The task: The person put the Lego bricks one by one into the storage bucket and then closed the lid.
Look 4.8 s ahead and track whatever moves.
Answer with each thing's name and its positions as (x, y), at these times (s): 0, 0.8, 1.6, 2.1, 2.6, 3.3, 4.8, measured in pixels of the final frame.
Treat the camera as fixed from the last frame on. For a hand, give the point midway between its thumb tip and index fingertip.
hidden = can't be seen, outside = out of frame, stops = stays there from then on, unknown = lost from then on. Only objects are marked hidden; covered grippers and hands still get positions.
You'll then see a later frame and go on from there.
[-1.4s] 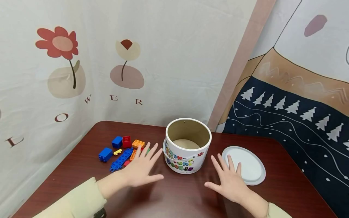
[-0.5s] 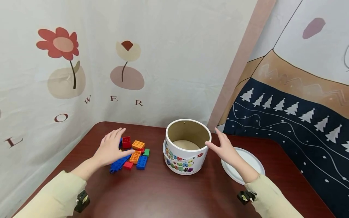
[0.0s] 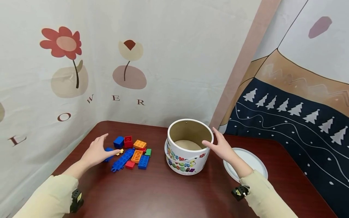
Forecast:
blue Lego block with side connector: (109, 153) (107, 152) (112, 137) (125, 130) (140, 120) (167, 116) hidden
left hand: (108, 143) (102, 155) (107, 138) (121, 130) (135, 120) (163, 116) (151, 115)

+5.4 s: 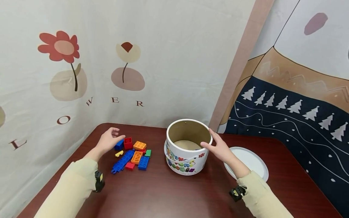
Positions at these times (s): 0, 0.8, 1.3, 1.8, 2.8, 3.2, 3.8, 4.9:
blue square Lego brick: (119, 145) (118, 143) (117, 142) (119, 134) (142, 124) (150, 123) (165, 121) (178, 145)
left hand: (116, 133) (113, 144) (110, 142) (114, 134) (136, 123) (144, 122) (160, 121) (175, 117)

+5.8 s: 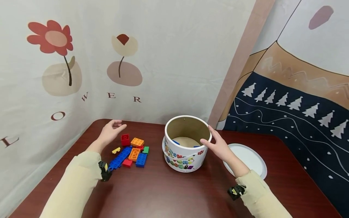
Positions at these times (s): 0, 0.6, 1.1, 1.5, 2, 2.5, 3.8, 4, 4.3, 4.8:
red square Lego brick: (125, 140) (125, 140) (124, 139) (122, 136) (128, 130) (139, 121) (179, 119) (183, 122) (183, 135) hidden
left hand: (118, 123) (120, 134) (120, 139) (118, 136) (123, 129) (134, 119) (176, 117) (179, 120) (180, 120) (151, 114)

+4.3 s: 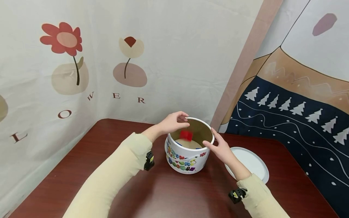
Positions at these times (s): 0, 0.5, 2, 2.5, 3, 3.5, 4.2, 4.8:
small yellow Lego piece: hidden hidden (120, 149) (120, 145) (127, 134) (137, 125) (154, 117) (172, 116)
left hand: (183, 121) (155, 115) (116, 151) (116, 147) (123, 135) (132, 127) (150, 118) (169, 117)

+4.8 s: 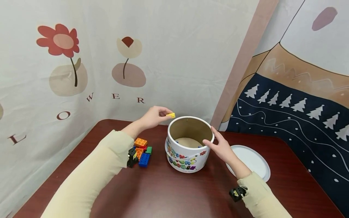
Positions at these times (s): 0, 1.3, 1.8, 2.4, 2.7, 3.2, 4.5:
orange Lego brick: (141, 143) (141, 143) (141, 143) (141, 143) (141, 142) (138, 139) (139, 115)
left hand: (168, 117) (166, 118) (144, 129) (138, 139) (137, 141) (133, 140) (135, 116)

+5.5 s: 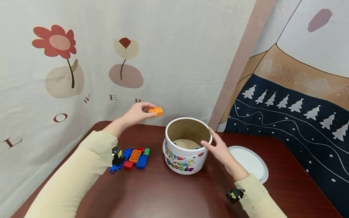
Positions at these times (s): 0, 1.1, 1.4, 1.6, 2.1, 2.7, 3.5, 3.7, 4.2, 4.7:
orange Lego brick: (155, 111) (186, 125) (182, 144) stops
long blue Lego plate: (123, 159) (123, 159) (123, 159) (123, 159) (123, 159) (123, 159) (120, 157) (120, 155) (121, 150) (123, 141)
left hand: (152, 112) (182, 125) (180, 124) (170, 122) (134, 132) (113, 155) (113, 160) (112, 158) (113, 151) (115, 140)

